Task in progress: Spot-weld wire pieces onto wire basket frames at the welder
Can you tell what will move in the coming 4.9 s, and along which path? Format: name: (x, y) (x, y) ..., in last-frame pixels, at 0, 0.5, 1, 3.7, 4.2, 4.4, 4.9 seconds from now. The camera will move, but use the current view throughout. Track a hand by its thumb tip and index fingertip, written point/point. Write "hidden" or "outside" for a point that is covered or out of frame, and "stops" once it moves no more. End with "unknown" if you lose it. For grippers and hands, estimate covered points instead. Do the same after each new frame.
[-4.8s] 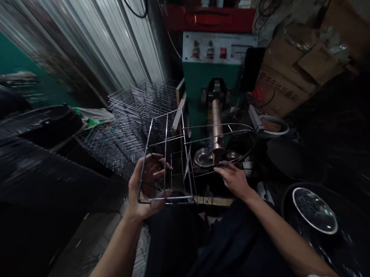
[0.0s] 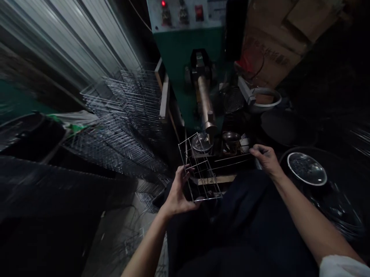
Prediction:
wire basket frame: (199, 171) (204, 161) (203, 156) hidden hidden hidden (206, 162)
long curved wire: hidden hidden hidden (314, 202) (329, 125) (270, 120) (221, 153)
left hand: (201, 199)/(188, 166) (204, 187)/(195, 157) (204, 178)/(194, 152) unknown
right hand: (250, 149)/(259, 157) (238, 145)/(246, 150) unknown

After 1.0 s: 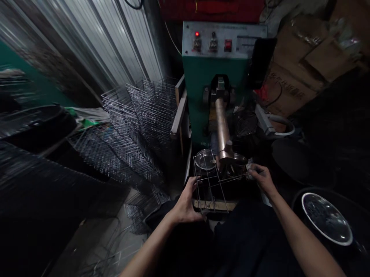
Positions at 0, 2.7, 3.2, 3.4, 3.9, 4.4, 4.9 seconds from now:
wire basket frame: (210, 183) hidden hidden hidden (213, 191) stops
long curved wire: hidden (342, 271) outside (296, 161) (230, 184) (229, 176) (230, 177)

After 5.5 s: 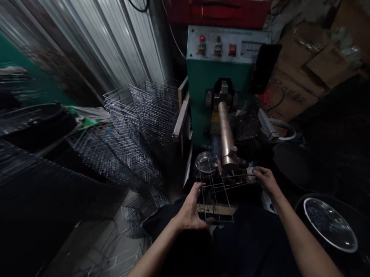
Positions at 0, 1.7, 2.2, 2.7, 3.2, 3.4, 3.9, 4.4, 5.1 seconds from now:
wire basket frame: (214, 195) (205, 224) (213, 207) (213, 197) (214, 194) (214, 194) (215, 195) (211, 186) (213, 179)
long curved wire: (231, 181) hidden (233, 190) (230, 181) (232, 179) (232, 178) (234, 184) (230, 177) (231, 172)
left hand: (209, 221)/(205, 184) outside/(192, 204) (209, 240)/(203, 194) (210, 225)/(203, 186) (210, 220)/(204, 182) (210, 217)/(205, 181) (212, 224)/(206, 188) (209, 214)/(202, 182) (211, 203)/(205, 173)

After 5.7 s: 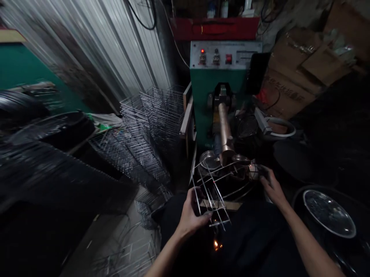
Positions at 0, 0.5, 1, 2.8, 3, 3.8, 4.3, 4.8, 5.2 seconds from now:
wire basket frame: (212, 194) outside (228, 263) (241, 267) (241, 267) outside (232, 276) (227, 245) (209, 206)
left hand: (211, 212)/(202, 188) (182, 230)/(184, 215) (213, 175)/(215, 174) (213, 169)/(213, 172) (213, 168)/(213, 172) (208, 179)/(208, 178) (207, 272)/(212, 241) (208, 247)/(204, 220) (214, 239)/(199, 206)
right hand: (260, 176)/(260, 166) (242, 179)/(233, 177) (237, 177)/(232, 172) (234, 170)/(230, 171) (235, 169)/(230, 170) (251, 190)/(247, 193) (289, 205)/(278, 197) unknown

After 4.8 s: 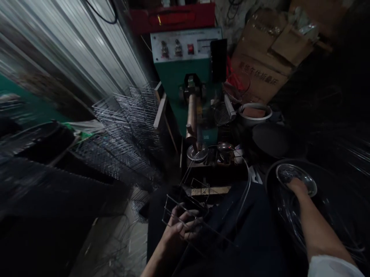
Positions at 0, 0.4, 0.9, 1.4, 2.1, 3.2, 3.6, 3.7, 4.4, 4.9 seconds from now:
wire basket frame: (199, 219) (184, 190) (179, 183) (173, 177) (172, 172) (171, 165) (170, 181) (164, 178) (156, 158) (151, 154)
short wire piece: hidden hidden (207, 164) (199, 162) (196, 157) (200, 157) (209, 166) (205, 155) (205, 129) (201, 123)
left hand: (179, 222)/(182, 203) (189, 217)/(174, 192) (182, 209)/(171, 184) (174, 201)/(165, 178) (173, 195)/(165, 174) (170, 186)/(165, 164) (168, 206)/(160, 177) (164, 208)/(154, 175) (148, 188)/(133, 153) (139, 180)/(122, 149)

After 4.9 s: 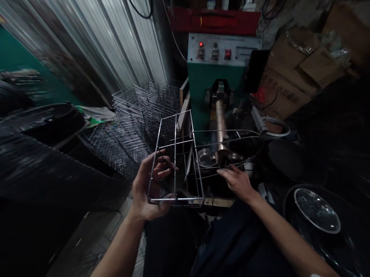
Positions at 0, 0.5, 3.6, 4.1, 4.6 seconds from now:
wire basket frame: hidden hidden (203, 206) (205, 203) (210, 191)
long curved wire: hidden hidden (325, 264) outside (313, 187)
short wire piece: (238, 135) (229, 126) hidden hidden hidden
left hand: (176, 195)/(161, 154) (173, 185)/(160, 147) (207, 233)/(196, 196) (208, 238)/(196, 196) (209, 225)/(201, 185)
right hand: (228, 176)/(216, 172) (226, 172)/(217, 169) (324, 274)/(323, 276) outside outside/(348, 200)

